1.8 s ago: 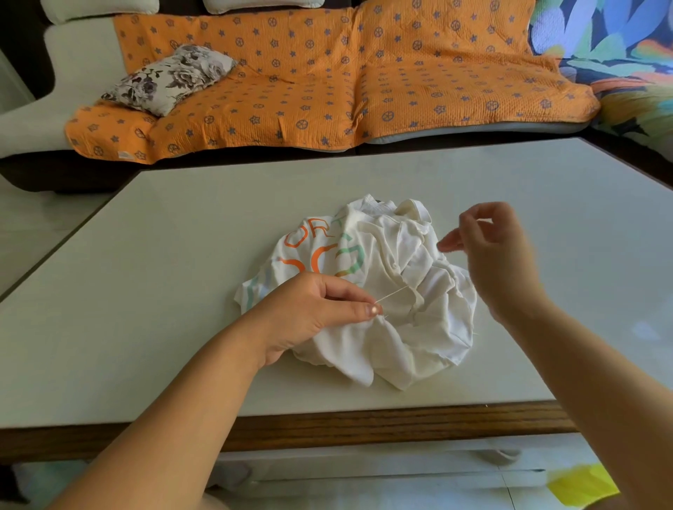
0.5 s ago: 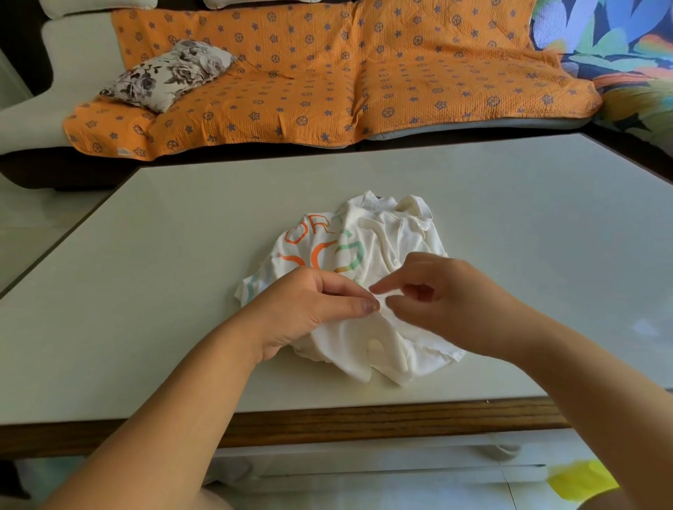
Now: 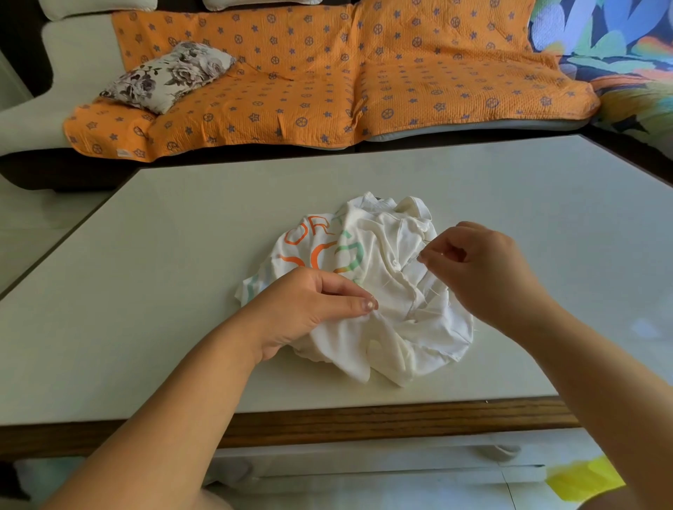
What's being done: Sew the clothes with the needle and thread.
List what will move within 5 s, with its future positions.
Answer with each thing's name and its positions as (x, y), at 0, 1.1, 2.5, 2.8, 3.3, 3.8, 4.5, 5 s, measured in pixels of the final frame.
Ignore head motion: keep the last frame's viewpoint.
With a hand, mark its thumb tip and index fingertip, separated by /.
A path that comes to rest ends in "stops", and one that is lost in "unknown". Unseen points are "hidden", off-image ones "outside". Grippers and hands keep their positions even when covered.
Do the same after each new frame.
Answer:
sewing needle with white thread: (420, 246) (399, 270) (375, 285) (373, 284) (373, 285) (384, 286) (406, 253) (475, 190)
left hand: (374, 307)/(381, 306) (367, 289)/(369, 291) (374, 281)/(377, 279) (371, 280)/(375, 276) (374, 281)/(373, 278) (381, 286)/(383, 285) (387, 298)/(395, 295) (384, 308)/(395, 302)
right hand: (428, 255)/(425, 266) (400, 285)/(403, 297) (390, 300)/(378, 298) (395, 302)/(376, 295) (398, 305)/(376, 295) (390, 287)/(389, 298) (418, 253)/(415, 260) (464, 199)/(462, 205)

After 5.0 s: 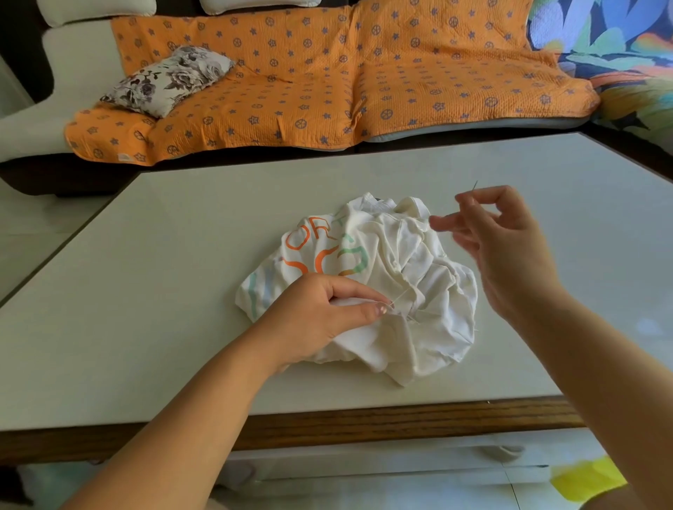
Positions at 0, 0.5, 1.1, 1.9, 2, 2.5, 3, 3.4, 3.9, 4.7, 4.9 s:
sewing needle with white thread: (473, 189) (400, 264) (395, 280) (401, 264) (402, 262) (400, 276) (389, 279) (423, 244) (446, 241) (414, 256) (417, 252)
right hand: (463, 198)/(461, 205) (416, 280)/(386, 292) (393, 302)/(395, 309) (398, 291)/(395, 297) (400, 280)/(393, 289) (396, 300)/(388, 302) (392, 304)/(394, 312) (429, 262)/(428, 269) (455, 247)/(443, 263) (412, 276)/(408, 284) (416, 267)/(409, 275)

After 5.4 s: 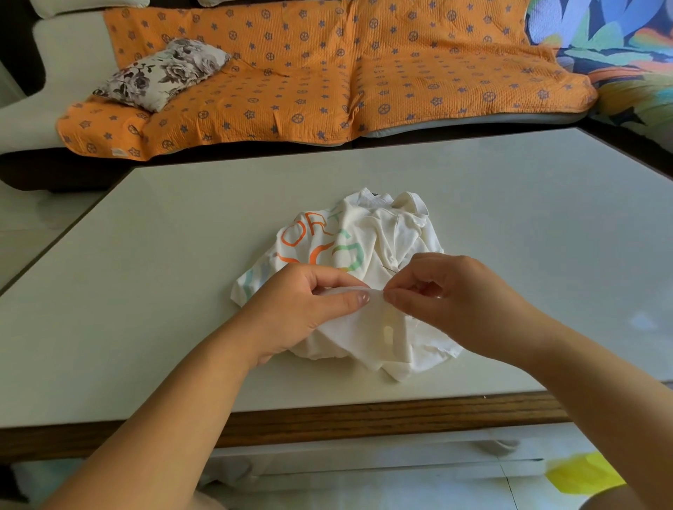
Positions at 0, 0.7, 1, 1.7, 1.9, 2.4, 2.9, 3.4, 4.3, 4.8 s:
sewing needle with white thread: (389, 270) (382, 271) (382, 291) (379, 293) (378, 295) (369, 293) (365, 289) (374, 277) (461, 210) (397, 260)
right hand: (391, 289)/(383, 300) (406, 289)/(386, 287) (403, 295)/(389, 298) (403, 300)/(389, 303) (401, 301)/(387, 304) (382, 298)/(386, 301) (382, 290)/(380, 293) (385, 286)/(381, 284) (463, 205)/(462, 204) (412, 271)/(383, 288)

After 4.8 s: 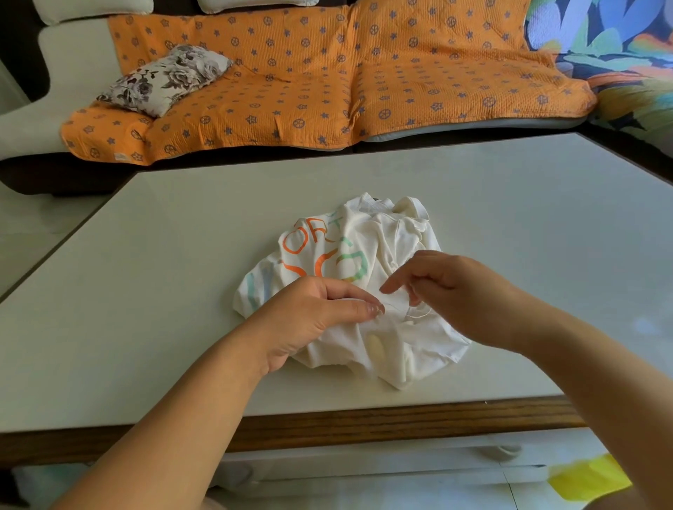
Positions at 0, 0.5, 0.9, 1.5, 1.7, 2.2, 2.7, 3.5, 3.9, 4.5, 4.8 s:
sewing needle with white thread: (397, 265) (434, 233) (414, 254) (425, 249) (415, 255) (401, 269) (396, 275) (371, 290) (372, 290) (382, 292) (382, 285)
left hand: (374, 312)/(386, 310) (374, 314)/(385, 313) (375, 313)/(386, 312) (377, 312)/(385, 312) (376, 311)/(384, 309) (370, 293)/(374, 288) (371, 285)/(376, 286) (370, 285)/(373, 282) (367, 284)/(369, 282) (380, 290)/(381, 289) (376, 293)/(389, 285)
right hand: (412, 277)/(383, 293) (447, 240)/(446, 252) (412, 276)/(397, 290) (427, 263)/(426, 274) (411, 266)/(422, 283) (398, 288)/(405, 302) (407, 294)/(394, 284) (402, 308)/(376, 303) (403, 309)/(377, 305) (394, 300)/(388, 303) (387, 290)/(386, 288)

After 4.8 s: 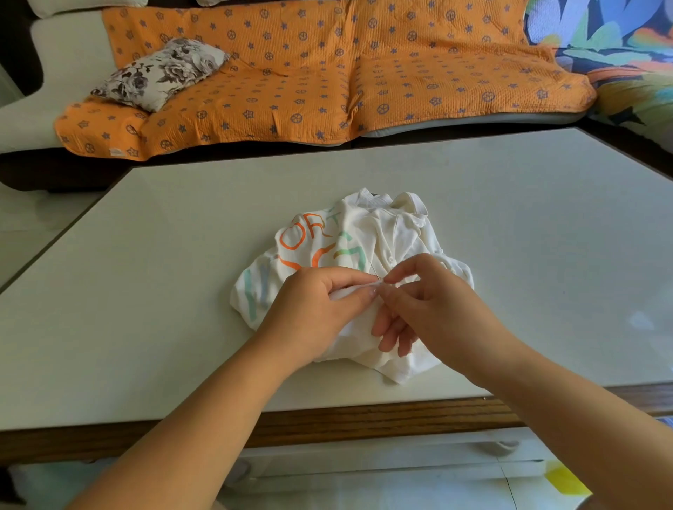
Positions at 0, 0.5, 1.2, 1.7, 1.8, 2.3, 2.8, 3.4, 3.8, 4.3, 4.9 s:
sewing needle with white thread: (381, 281) (390, 272) (454, 204) (397, 259) (391, 276) (420, 243) (448, 231) (396, 275) (399, 262) (383, 287) (379, 291)
left hand: (374, 288)/(387, 281) (386, 286)/(399, 287) (390, 319)/(401, 315) (385, 314)/(396, 310) (386, 314)/(396, 310) (383, 314)/(394, 312) (379, 314)/(391, 313) (369, 295)/(377, 288) (366, 289)/(374, 287) stops
right hand: (385, 286)/(384, 284) (397, 262)/(392, 272) (463, 206)/(447, 208) (411, 271)/(388, 286) (394, 294)/(386, 308) (428, 255)/(430, 265) (447, 244)/(451, 260) (384, 293)/(393, 301) (421, 266)/(395, 260) (410, 291)/(392, 294) (405, 292)/(387, 297)

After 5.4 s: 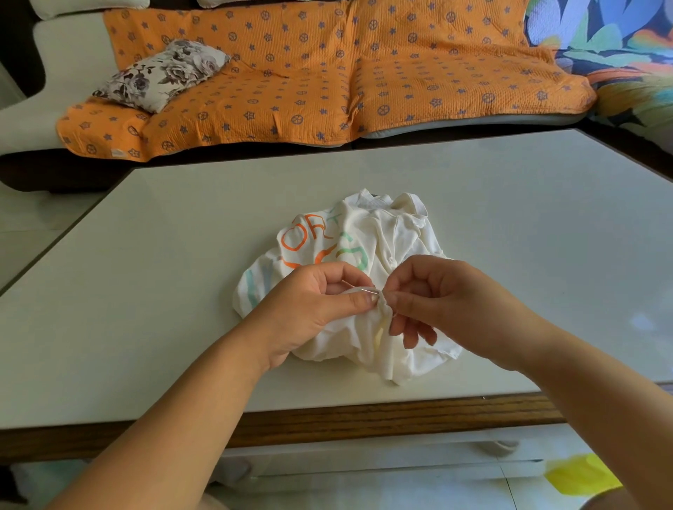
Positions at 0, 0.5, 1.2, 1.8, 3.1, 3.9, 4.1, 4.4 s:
sewing needle with white thread: (359, 288) (364, 296) (475, 202) (392, 278) (412, 250) (397, 269) (399, 263) (408, 240)
left hand: (377, 300)/(377, 293) (382, 305)/(380, 301) (384, 317)/(394, 312) (381, 310)/(389, 308) (377, 309)/(386, 306) (368, 283)/(373, 282) stops
right hand: (386, 297)/(387, 300) (382, 295)/(369, 299) (457, 213)/(454, 213) (389, 303)/(381, 312) (413, 273)/(408, 285) (396, 288)/(401, 301) (425, 260)/(399, 265) (420, 263)/(413, 260)

